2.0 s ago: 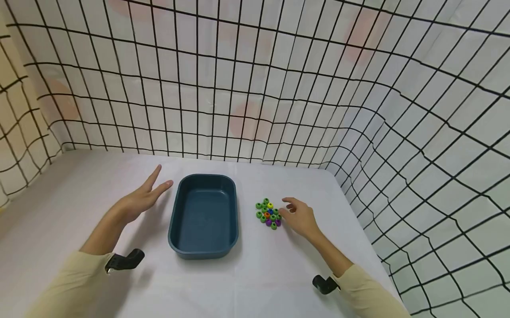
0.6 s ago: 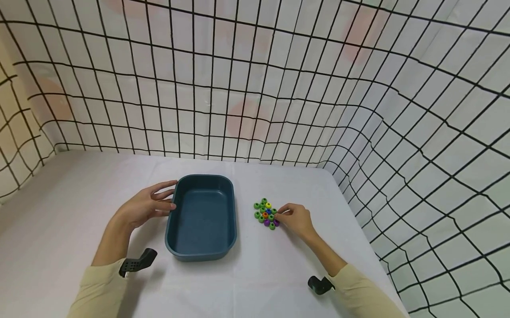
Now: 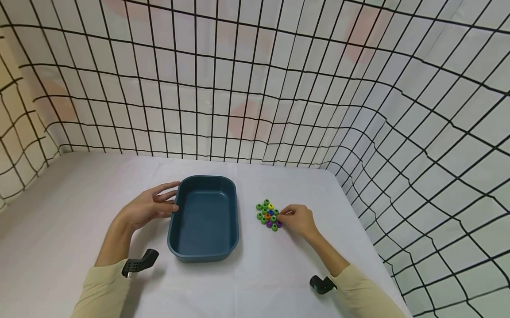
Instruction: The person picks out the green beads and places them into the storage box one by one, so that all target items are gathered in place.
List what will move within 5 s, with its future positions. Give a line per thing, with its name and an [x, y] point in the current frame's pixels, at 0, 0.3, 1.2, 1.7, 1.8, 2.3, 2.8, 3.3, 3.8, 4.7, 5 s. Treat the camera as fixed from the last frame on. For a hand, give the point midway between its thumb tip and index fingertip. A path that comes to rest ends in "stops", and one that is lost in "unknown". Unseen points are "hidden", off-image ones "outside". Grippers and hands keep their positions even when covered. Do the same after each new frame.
green bead: [278, 217] [279, 217] hidden hidden hidden hidden hidden hidden hidden [220, 202] [220, 202]
right hand: [282, 216] [282, 216] [281, 202] [266, 191] [262, 190] [239, 187] [227, 189] [228, 189] [228, 190] [227, 190] [231, 187]

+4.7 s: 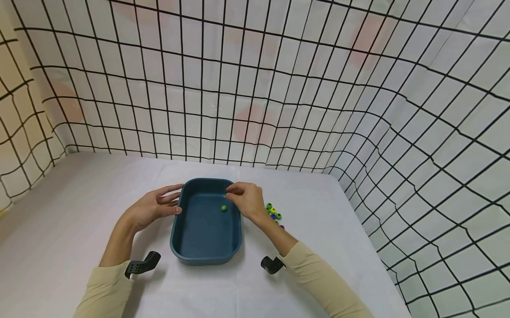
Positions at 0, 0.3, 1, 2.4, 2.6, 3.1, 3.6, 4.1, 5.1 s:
green bead: [279, 216] [279, 216] [279, 216] [279, 216] [278, 215] [278, 214] [280, 212] [277, 201] [243, 190]
right hand: [231, 192] [235, 190] [257, 194] [283, 214] [281, 214] [281, 215] [282, 214] [278, 202] [246, 191]

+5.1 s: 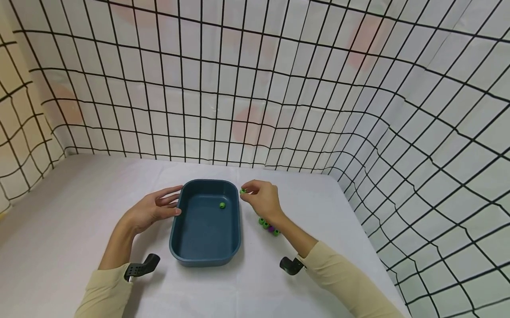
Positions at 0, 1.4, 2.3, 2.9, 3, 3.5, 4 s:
green bead: [242, 191] [229, 201] [225, 213] stops
right hand: [245, 192] [231, 201] [230, 202] [231, 201] [232, 200] [248, 200] [266, 210]

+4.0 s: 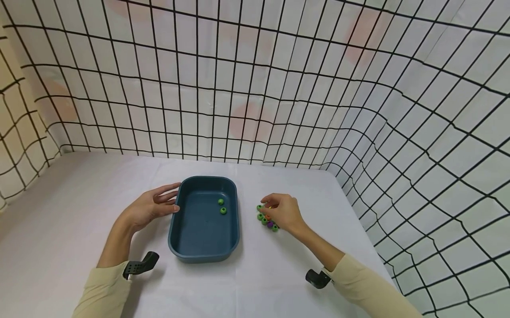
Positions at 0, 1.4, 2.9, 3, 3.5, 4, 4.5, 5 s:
green bead: [275, 228] [275, 227] [267, 212] [263, 211] [248, 203] [233, 202] [227, 205] [226, 206]
right hand: [265, 206] [278, 228] [268, 214] [265, 213] [251, 204] [236, 203] [230, 205] [229, 206]

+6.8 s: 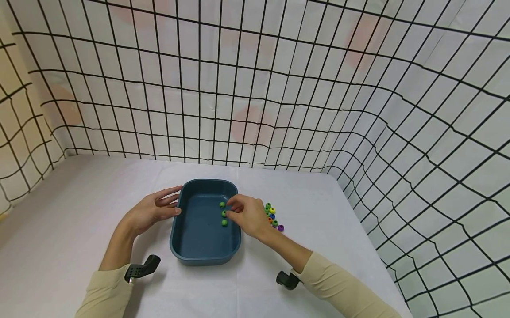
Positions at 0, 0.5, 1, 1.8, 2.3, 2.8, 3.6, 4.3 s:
right hand: [231, 208] [236, 205] [251, 206] [274, 217] [278, 218] stops

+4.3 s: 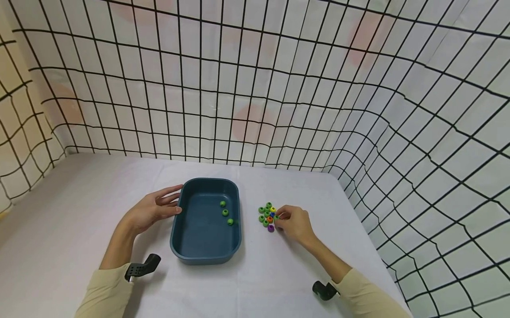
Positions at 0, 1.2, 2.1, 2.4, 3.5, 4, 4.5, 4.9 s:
green bead: [276, 218] [253, 197] [227, 202] [225, 205] [227, 206] [227, 206] [227, 206] [213, 217]
right hand: [279, 219] [256, 198] [230, 202] [228, 204] stops

